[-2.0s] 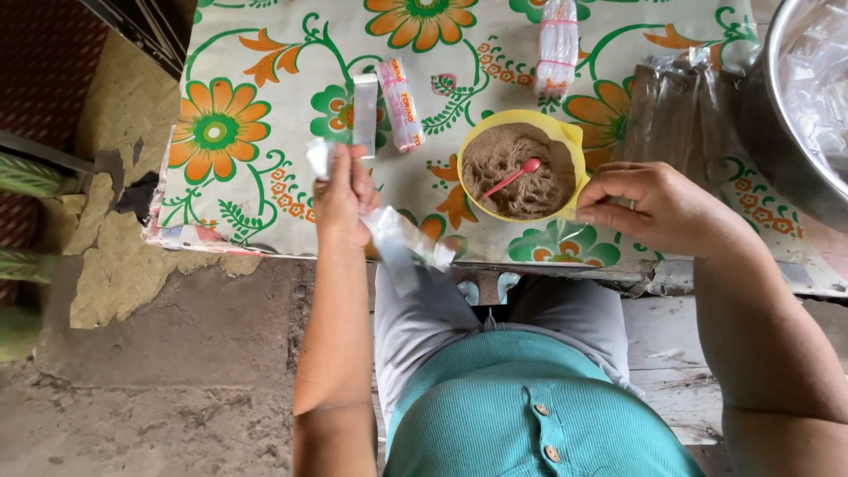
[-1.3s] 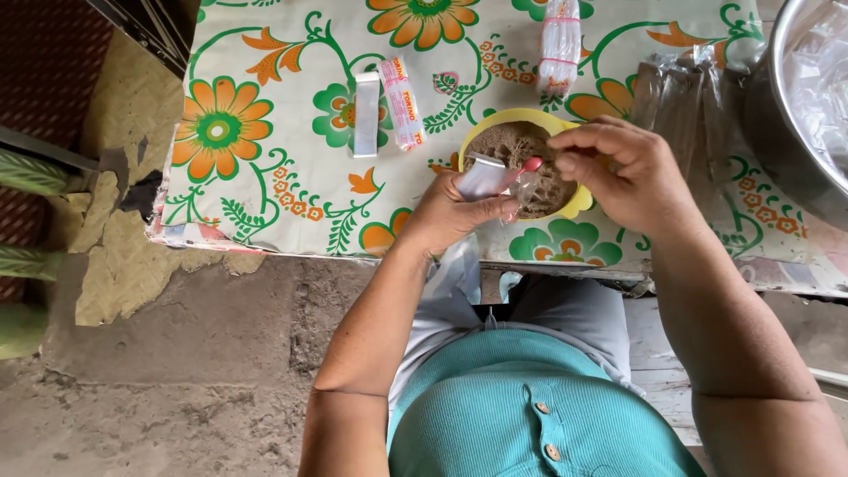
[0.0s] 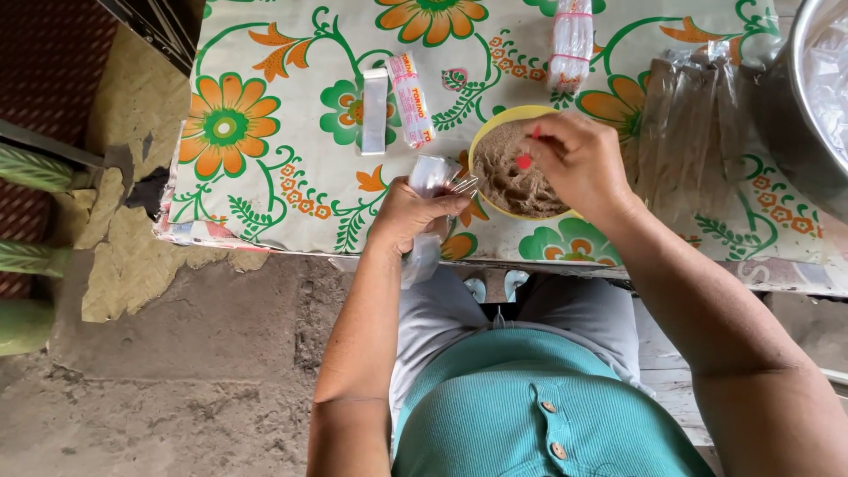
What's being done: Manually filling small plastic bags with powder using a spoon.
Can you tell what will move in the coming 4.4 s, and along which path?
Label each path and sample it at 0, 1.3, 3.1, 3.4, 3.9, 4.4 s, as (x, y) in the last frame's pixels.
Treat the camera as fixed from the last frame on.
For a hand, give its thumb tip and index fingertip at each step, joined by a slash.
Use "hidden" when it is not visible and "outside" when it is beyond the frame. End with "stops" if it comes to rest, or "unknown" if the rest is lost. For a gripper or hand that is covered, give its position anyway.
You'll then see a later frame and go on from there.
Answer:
small red plastic spoon: (529, 150) (537, 150) (550, 183) stops
long stack of empty clear plastic bags: (424, 212) (449, 201) (518, 240) (514, 225) (531, 218) (505, 222)
narrow clear plastic bag: (454, 191) (491, 188) hidden hidden hidden hidden
left hand: (468, 205)/(455, 195) (502, 204)/(489, 183) (567, 243)/(567, 231) (540, 217)/(565, 182) (573, 201)/(584, 202) (547, 205)/(554, 196)
right hand: (523, 143)/(523, 138) (541, 128)/(550, 117) unknown

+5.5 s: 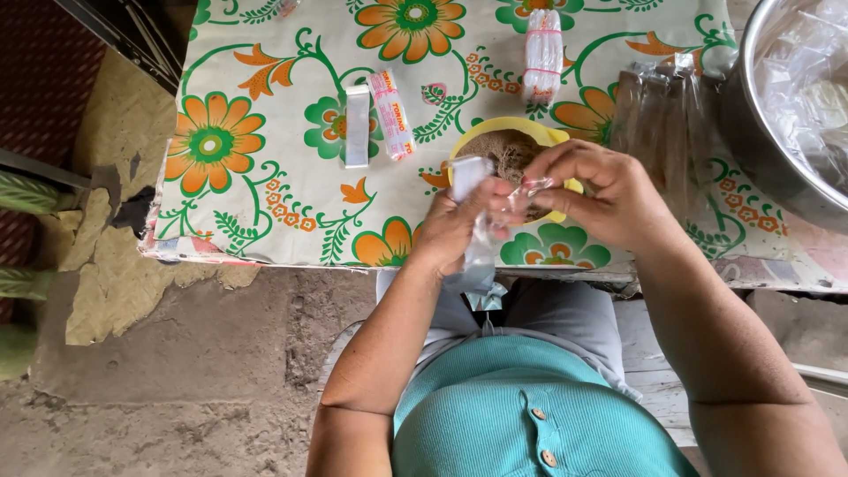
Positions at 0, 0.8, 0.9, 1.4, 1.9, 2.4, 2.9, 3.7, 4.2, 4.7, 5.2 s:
small red plastic spoon: (524, 191) (524, 191) (524, 191) (524, 191) (524, 181) (524, 174) (541, 154) (531, 163) (541, 157) (538, 160) (534, 164)
long stack of empty clear plastic bags: (473, 223) (471, 222) (466, 221) (455, 213) (428, 215) (429, 225) (433, 223) (449, 215) (448, 214) (458, 213) (489, 231)
narrow clear plastic bag: (514, 203) (507, 218) (502, 219) (496, 201) (459, 193) (465, 210) (470, 213) (482, 208) (480, 205) (496, 201) (555, 161)
left hand: (486, 179)/(506, 190) (523, 213)/(518, 211) (519, 215)/(514, 207) (506, 215)/(492, 204) (472, 205)/(461, 197) (472, 226)/(459, 211) (475, 227)/(461, 211) (499, 219)/(490, 201) (494, 215)/(483, 198) (508, 211)/(502, 193) (540, 225)/(543, 195)
right hand: (533, 203)/(538, 194) (529, 181)/(521, 173) (542, 175)/(533, 155) (531, 183)/(532, 174) (512, 195)/(506, 199) (516, 185)/(521, 157) (537, 152)/(545, 131) (527, 164)/(534, 141) (552, 142)/(557, 126) (498, 196)/(503, 191) (571, 102)/(586, 103)

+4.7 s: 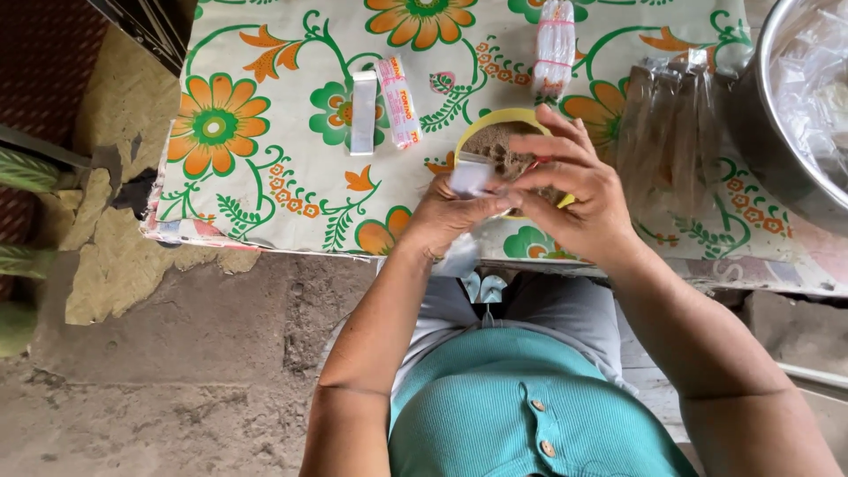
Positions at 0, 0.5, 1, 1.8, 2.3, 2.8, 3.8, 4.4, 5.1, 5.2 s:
small red plastic spoon: (547, 156) (544, 160) (544, 160) (544, 160) hidden hidden (525, 162) (511, 178) (526, 158) (525, 160)
long stack of empty clear plastic bags: (464, 207) (494, 226) (491, 216) (480, 203) (472, 191) (464, 198) (425, 217) (429, 219) (448, 213) (452, 211)
narrow clear plastic bag: (504, 196) (565, 158) (699, 52) hidden hidden hidden hidden hidden hidden hidden
narrow clear plastic bag: hidden hidden hidden (529, 179) (513, 184) (515, 185) (460, 199) (465, 204) (484, 200) (488, 198)
left hand: (514, 207)/(509, 189) (546, 222)/(550, 192) (533, 212)/(538, 194) (509, 166)/(527, 159) (529, 197)/(523, 181) (518, 203)/(510, 189) (470, 213)/(457, 203) (475, 221)/(461, 207) (497, 221)/(484, 201) (501, 220)/(487, 198)
right hand: (506, 191)/(511, 187) (585, 98)/(599, 100) outside (558, 163)/(563, 158) (528, 169)/(525, 163) (537, 182)/(537, 162) (524, 146)/(522, 137) (520, 156)/(520, 146) (545, 127)/(546, 122) (543, 129)/(544, 123)

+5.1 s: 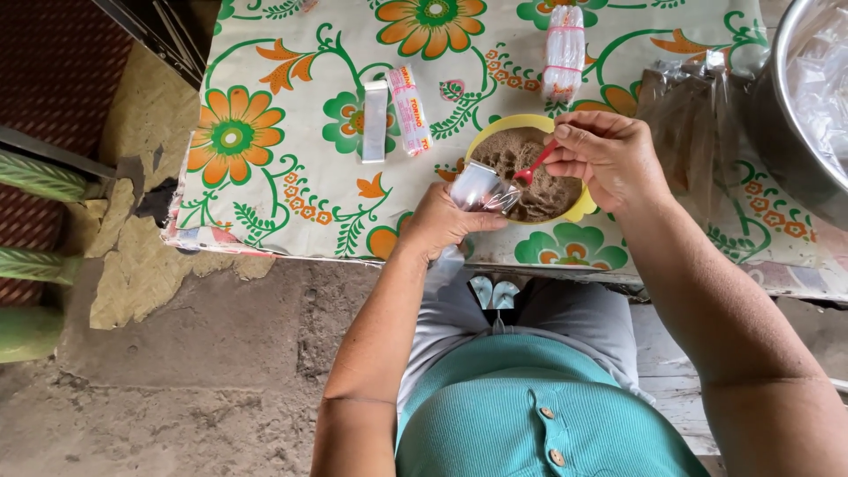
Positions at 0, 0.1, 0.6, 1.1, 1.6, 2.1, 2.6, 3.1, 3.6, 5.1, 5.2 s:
small red plastic spoon: (538, 160) (537, 162) (539, 176) (542, 191) stops
long stack of empty clear plastic bags: (460, 216) (463, 214) (468, 207) (477, 223) (506, 224) (518, 258) (509, 248) (508, 242) (493, 240) (449, 204) (437, 202)
narrow clear plastic bag: (496, 203) (499, 201) (503, 196) (512, 230) (542, 241) (662, 111) (706, 139) hidden hidden hidden hidden
left hand: (509, 223)/(495, 204) (513, 223)/(499, 201) (518, 204)/(512, 187) (527, 223)/(520, 214) (544, 216)/(545, 208) (566, 260)/(573, 237) (555, 245)/(563, 237) (551, 241)/(559, 230) (538, 241)/(543, 221) (441, 150)/(468, 179) (426, 140)/(445, 182)
right hand: (557, 128)/(558, 124) (555, 131)/(555, 124) (544, 179)/(542, 159) (505, 225)/(523, 187) (542, 192)/(553, 197) outside/(763, 6) (694, 166)/(684, 178) (673, 230)/(697, 210) (598, 185)/(594, 142) (564, 158)/(571, 159) (549, 166)/(560, 164)

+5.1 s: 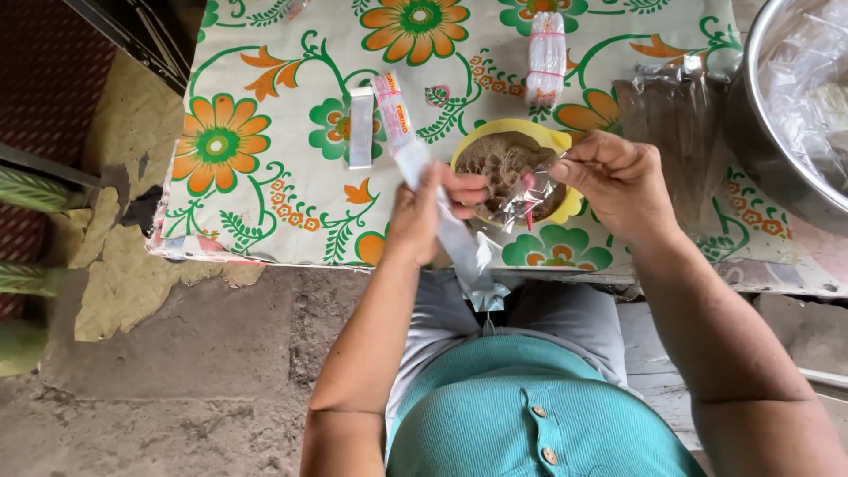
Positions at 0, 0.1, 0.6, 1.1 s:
long stack of empty clear plastic bags: (440, 212) (428, 211) (460, 215) (456, 210)
narrow clear plastic bag: (517, 209) (521, 204) (508, 195) (503, 193)
left hand: (431, 158)/(458, 186) (415, 149)/(436, 190) (505, 211)/(496, 201) (503, 210)/(490, 198)
right hand: (553, 164)/(560, 166) (538, 173)/(550, 171) (566, 158)/(563, 134) (533, 182)/(536, 178)

